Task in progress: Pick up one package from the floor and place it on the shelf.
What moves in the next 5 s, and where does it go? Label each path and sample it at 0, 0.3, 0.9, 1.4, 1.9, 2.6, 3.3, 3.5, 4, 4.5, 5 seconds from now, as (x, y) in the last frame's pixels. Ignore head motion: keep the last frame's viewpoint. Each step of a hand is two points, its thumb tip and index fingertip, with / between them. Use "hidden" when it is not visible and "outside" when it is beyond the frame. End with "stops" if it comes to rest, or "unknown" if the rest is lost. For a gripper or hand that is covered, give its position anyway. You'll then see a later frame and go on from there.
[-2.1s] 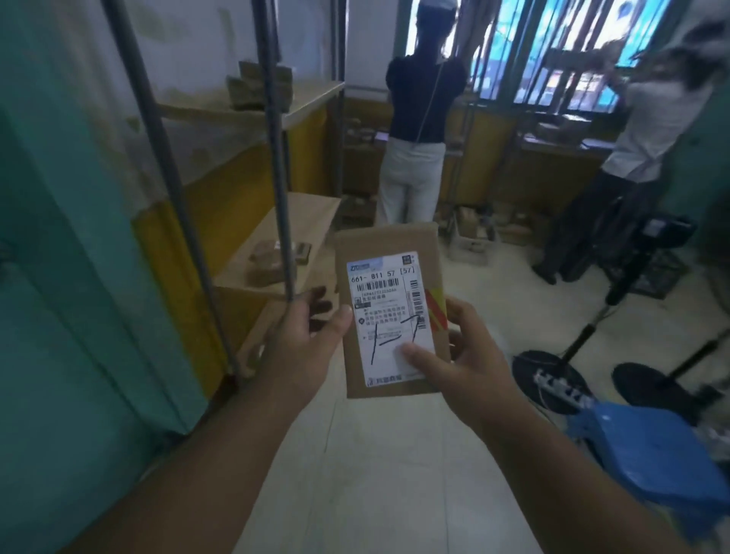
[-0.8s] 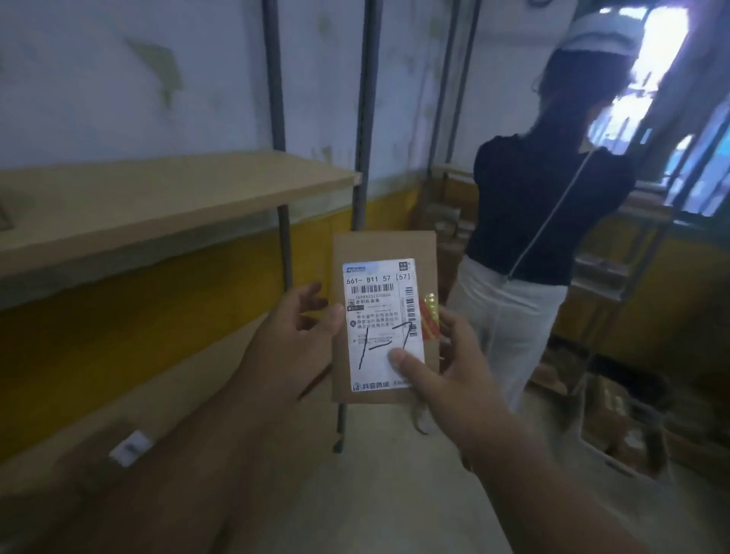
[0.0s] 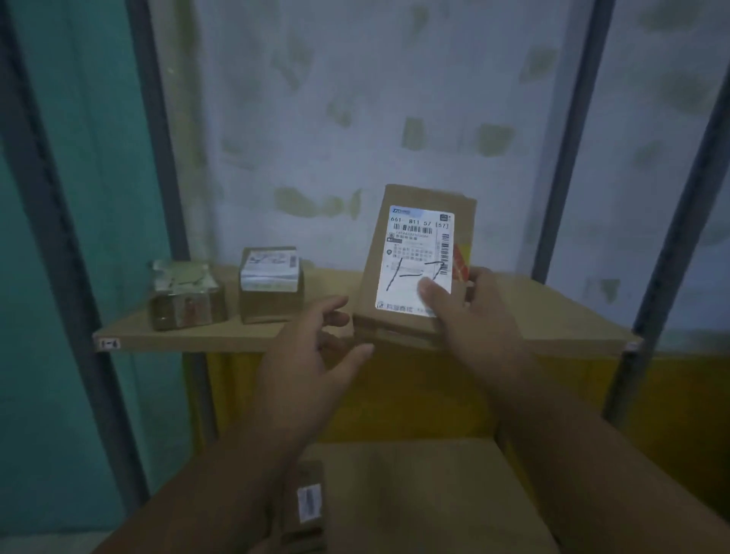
cardboard box with yellow-red tape: (415, 263) (369, 258) (343, 275) stops
left hand: (371, 340)/(347, 288) (347, 291)/(334, 258) (328, 309)/(316, 290) outside unknown
right hand: (425, 277)/(447, 273) (378, 251)/(395, 258) (337, 249)/(345, 219) outside unknown

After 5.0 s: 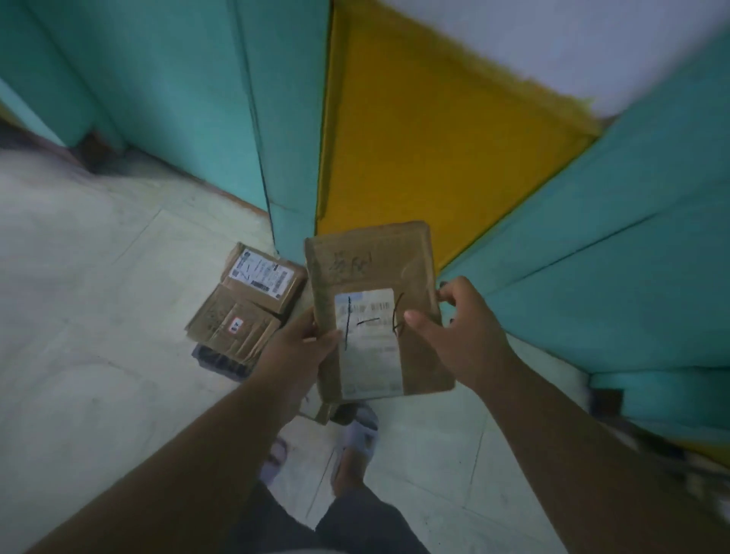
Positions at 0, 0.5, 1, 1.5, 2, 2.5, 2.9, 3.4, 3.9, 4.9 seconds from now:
large glossy taped box marked 1-6: (378, 312) outside hidden hidden hidden hidden hidden hidden hidden hidden
left hand: (334, 334)/(345, 316) (623, 426)/outside unknown

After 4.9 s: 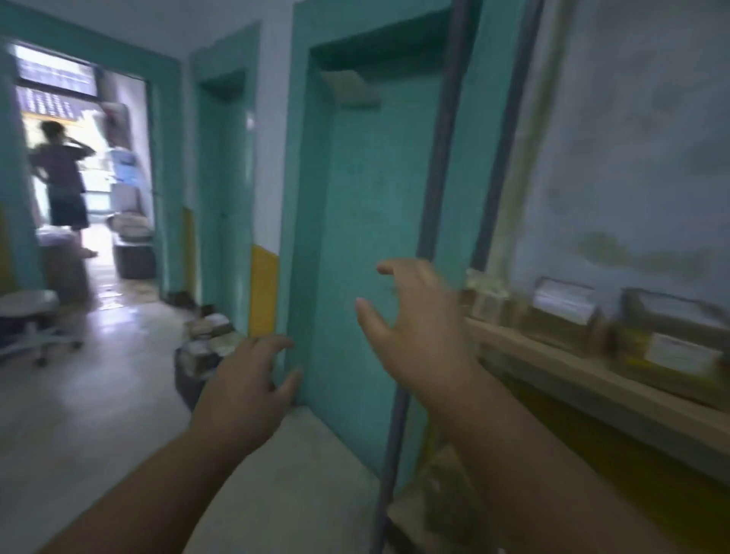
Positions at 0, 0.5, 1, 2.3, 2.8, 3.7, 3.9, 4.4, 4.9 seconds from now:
small brown box marked 1-6: (198, 355) (198, 355) (198, 355) (198, 355) (195, 355) (212, 257) (206, 232) (234, 231) (329, 327)
left hand: (300, 371)/(295, 346) (143, 341)/(142, 326) (102, 308)/(99, 300) (178, 289)/(178, 290) (185, 340)/(187, 342) (200, 259)/(207, 254) (198, 241)/(203, 238) (230, 245)/(232, 236) (321, 327)/(347, 307)
right hand: (360, 300)/(379, 273) (172, 284)/(186, 264) (127, 261)/(141, 251) (186, 272)/(196, 268) (187, 350)/(204, 350) (204, 241)/(216, 231) (193, 215)/(200, 197) (219, 208)/(223, 178) (285, 281)/(304, 197)

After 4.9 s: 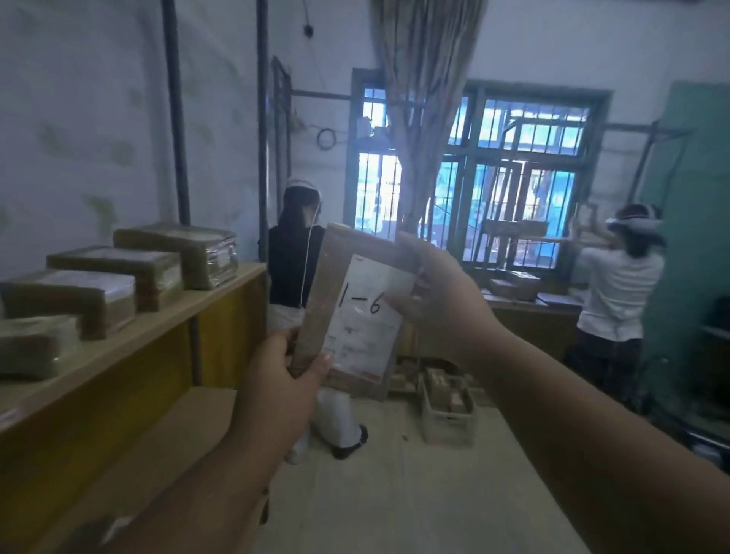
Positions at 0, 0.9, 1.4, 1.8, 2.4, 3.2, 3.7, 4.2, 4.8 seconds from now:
small brown box marked 1-6: (358, 312) (301, 238) (273, 237) (256, 241) (274, 236) hidden hidden hidden hidden
left hand: (327, 346)/(310, 326) (295, 254)/(287, 233) (264, 246)/(255, 235) (242, 245)/(231, 238) (252, 281)/(244, 276) outside unknown
right hand: (382, 294)/(393, 240) (310, 241)/(302, 227) (273, 247)/(264, 239) (250, 243)/(242, 236) (264, 249)/(253, 238) outside unknown

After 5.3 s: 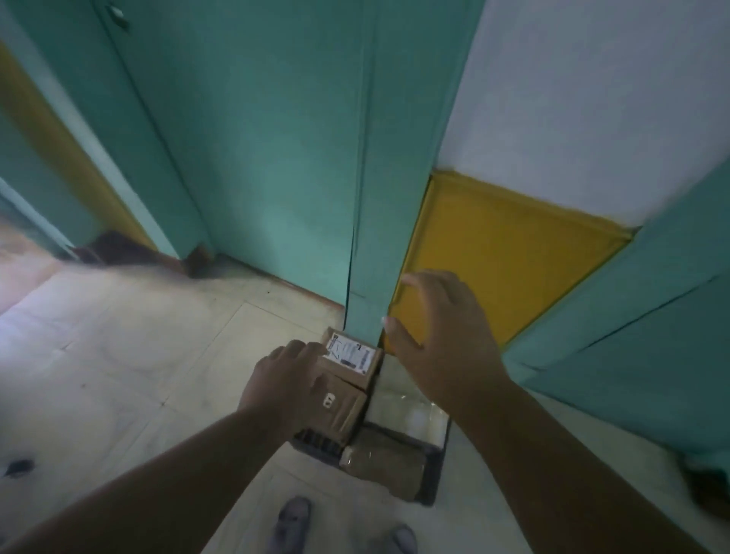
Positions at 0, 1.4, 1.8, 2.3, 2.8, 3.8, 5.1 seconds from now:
worn flat cardboard box marked 1-7: (331, 404) (333, 371) (395, 345) outside hidden hidden outside
left hand: (328, 369)/(324, 342) (277, 339)/(279, 350) (339, 352)/(331, 310) outside/(654, 515) outside unknown
right hand: (389, 315)/(405, 278) (363, 360)/(376, 316) (437, 325)/(462, 303) outside unknown

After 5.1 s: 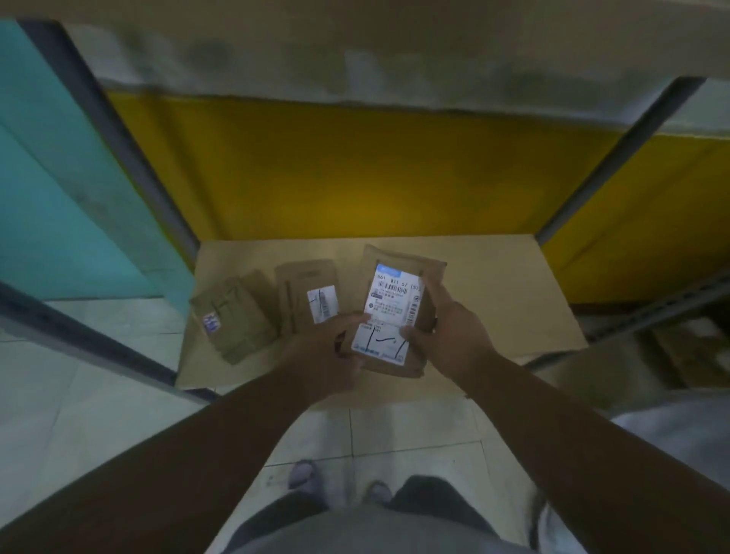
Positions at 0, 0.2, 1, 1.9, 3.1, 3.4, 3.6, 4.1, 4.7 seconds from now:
worn flat cardboard box marked 1-7: (394, 311) (404, 298) (401, 290) hidden hidden hidden hidden hidden hidden
left hand: (359, 360)/(366, 316) (380, 343)/(379, 305) (326, 425)/(300, 396) outside outside outside outside outside outside
right hand: (404, 328)/(425, 271) (413, 312)/(422, 263) (323, 363)/(301, 327) unknown

